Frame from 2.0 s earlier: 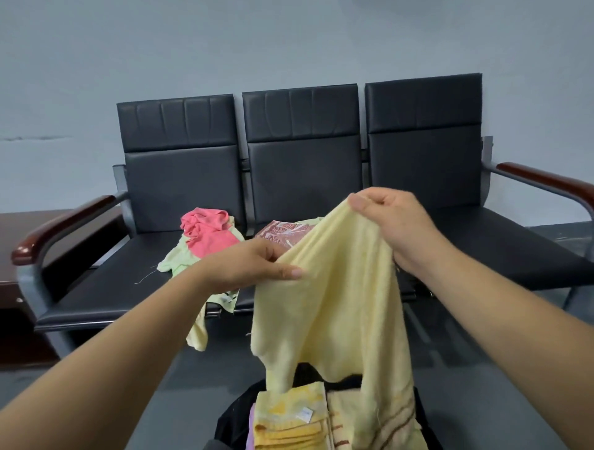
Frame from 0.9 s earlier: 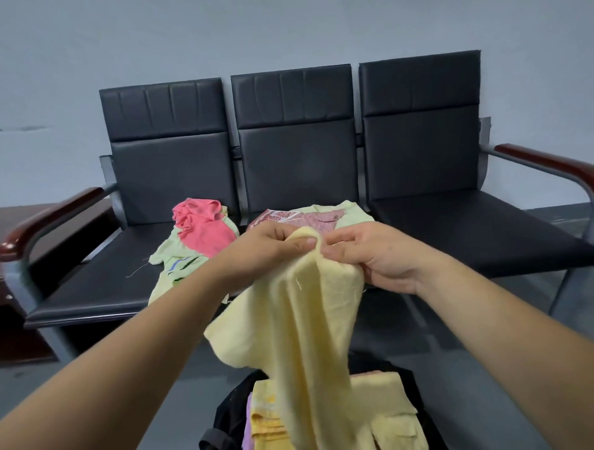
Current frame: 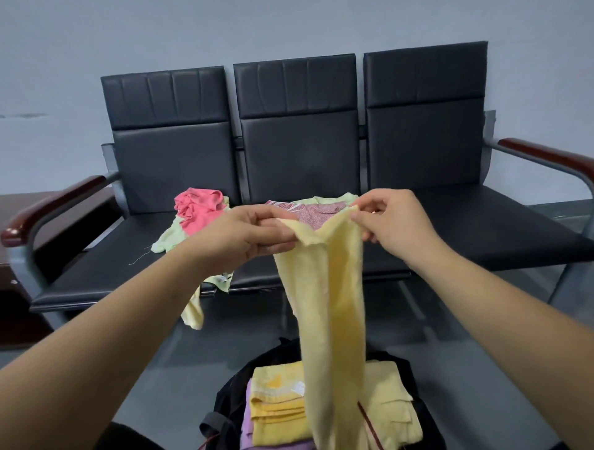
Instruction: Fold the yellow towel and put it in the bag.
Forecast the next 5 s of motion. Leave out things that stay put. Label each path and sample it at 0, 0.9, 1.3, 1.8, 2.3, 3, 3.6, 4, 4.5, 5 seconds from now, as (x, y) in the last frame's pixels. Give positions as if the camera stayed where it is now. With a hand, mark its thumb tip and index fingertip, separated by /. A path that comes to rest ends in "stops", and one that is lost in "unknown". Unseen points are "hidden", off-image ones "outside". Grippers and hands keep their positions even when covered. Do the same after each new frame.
pale yellow towel with orange and red stripes: (330, 334) (326, 321) (338, 212) (302, 258) (284, 270) (305, 273) (299, 275) (303, 282) (295, 251) (288, 257)
left hand: (290, 238)/(297, 227) (276, 252)/(259, 258) (263, 77)/(262, 102) (252, 123)/(248, 117) (276, 125)/(276, 137) (289, 196)/(311, 200) (271, 194)/(282, 200) (298, 263)/(302, 258) (274, 201)/(280, 213) (259, 201)/(273, 205)
right hand: (353, 214)/(350, 211) (352, 210)/(354, 216) (398, 8)/(391, 12) (352, 107)/(349, 100) (289, 147)/(284, 150) (345, 180)/(342, 181) (303, 235)/(293, 237) (301, 214)/(294, 212) (323, 194)/(320, 183) (309, 229)/(301, 234)

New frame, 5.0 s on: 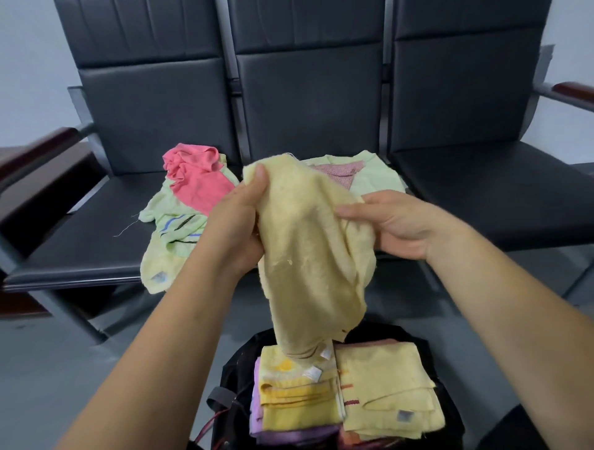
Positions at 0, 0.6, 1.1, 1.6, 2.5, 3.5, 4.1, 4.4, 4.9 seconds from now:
pale yellow towel with orange and red stripes: (309, 246) (326, 253) (337, 269) (319, 271) (346, 286) (350, 267) (334, 288) (329, 290) (318, 302)
left hand: (269, 169)/(289, 175) (277, 189)/(294, 189) (290, 213)/(302, 219) (291, 207)/(297, 212) (324, 232)/(322, 188) (296, 235)/(299, 233) (300, 236)/(302, 232) (303, 234)/(306, 231) (324, 243)/(314, 253)
right hand: (338, 209)/(326, 213) (357, 185)/(342, 182) (356, 202)/(348, 200) (356, 210)/(342, 204) (385, 257)/(375, 251) (373, 235)/(365, 230) (336, 233)/(318, 241) (346, 219)/(345, 212) (315, 238)/(316, 239)

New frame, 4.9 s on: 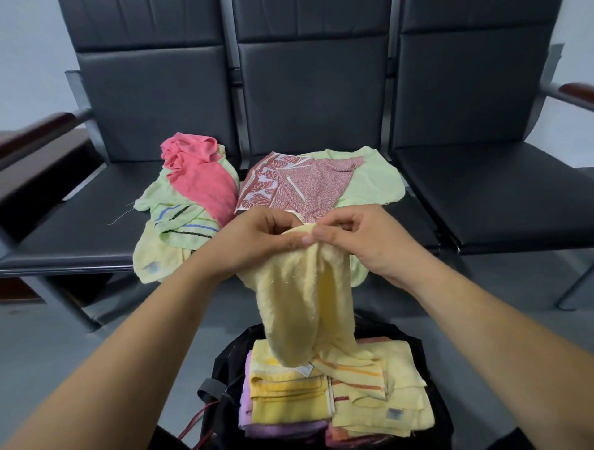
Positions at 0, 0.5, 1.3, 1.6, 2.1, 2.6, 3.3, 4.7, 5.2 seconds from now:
pale yellow towel with orange and red stripes: (308, 297) (324, 278) (352, 100) (337, 169) (328, 193) (332, 189) (326, 235) (320, 250) (335, 221)
left hand: (317, 237)/(307, 246) (283, 227)/(273, 246) outside outside outside (304, 128)/(305, 126) (268, 84)/(308, 98) (294, 171)/(292, 175) (284, 144)/(292, 155)
right hand: (307, 232)/(309, 233) (365, 189)/(363, 207) outside outside outside outside (371, 77)/(311, 128) (352, 161)/(336, 161) (387, 121)/(376, 123)

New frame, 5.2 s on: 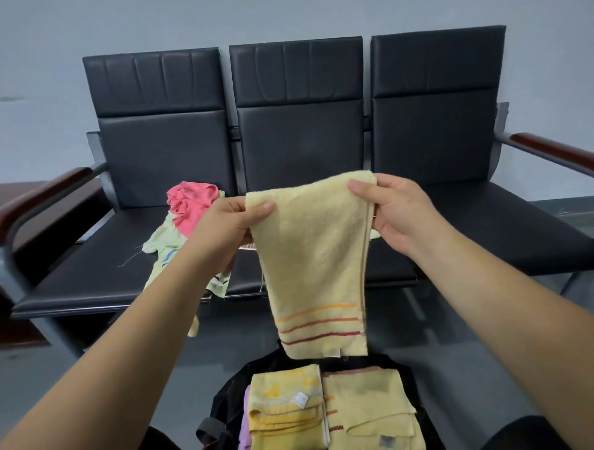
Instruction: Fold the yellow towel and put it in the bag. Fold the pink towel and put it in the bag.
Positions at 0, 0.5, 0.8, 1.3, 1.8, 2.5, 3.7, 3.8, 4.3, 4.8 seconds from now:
pale yellow towel with orange and red stripes: (316, 260) (320, 245) (320, 230) (324, 301) (317, 283) (326, 283) (371, 394) (373, 394) (371, 399) (371, 399)
left hand: (275, 204)/(281, 210) (270, 191)/(277, 192) (272, 192)/(276, 170) (295, 248)/(299, 235) (294, 251)/(293, 252) (296, 259)/(293, 259) (336, 344)/(329, 350) (336, 348)/(328, 353) (327, 323)/(328, 330) (299, 284)/(278, 280)
right hand: (350, 185)/(343, 185) (361, 173)/(358, 174) (341, 192)/(349, 152) (338, 241)/(332, 237) (341, 245)/(346, 240) (341, 256)/(346, 248) (393, 353)/(391, 354) (391, 353)/(390, 354) (378, 329)/(380, 334) (326, 282)/(342, 285)

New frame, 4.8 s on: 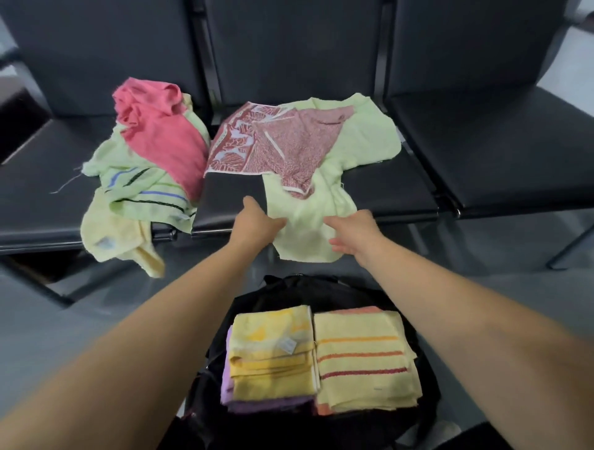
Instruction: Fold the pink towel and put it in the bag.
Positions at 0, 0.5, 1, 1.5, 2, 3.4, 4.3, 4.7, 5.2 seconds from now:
pink speckled towel with leaf-pattern border: (277, 144) (277, 143) (269, 133) (283, 94) (399, 164) (376, 274) (306, 246) (332, 264) (319, 284)
left hand: (286, 219)/(260, 213) (265, 178)/(262, 163) (296, 159)/(282, 122) outside unknown
right hand: (322, 217)/(342, 220) (302, 194)/(302, 176) (305, 95)/(305, 111) outside unknown

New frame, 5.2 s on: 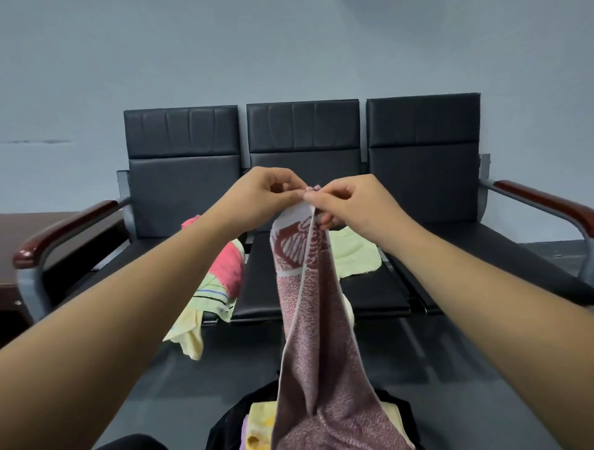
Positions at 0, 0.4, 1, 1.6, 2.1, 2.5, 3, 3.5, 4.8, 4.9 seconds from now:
pink speckled towel with leaf-pattern border: (320, 329) (324, 329) (327, 268) (311, 290) (329, 289) (317, 300) (314, 316) (310, 307) stops
left hand: (306, 192)/(308, 198) (308, 228)/(302, 238) (277, 126)/(278, 133) (270, 143)/(266, 147) (298, 252)/(309, 243) (291, 206)/(314, 211) (308, 286)/(311, 283) (287, 254)/(299, 253) (271, 265)/(275, 254) (270, 264)/(274, 258)
right hand: (310, 198)/(311, 209) (330, 192)/(329, 201) (364, 115)/(355, 119) (353, 156)/(343, 161) (351, 152)/(344, 160) (341, 218)/(328, 231) (326, 250)/(320, 247) (338, 252)/(320, 252) (340, 258)/(333, 254) (342, 257)/(336, 255)

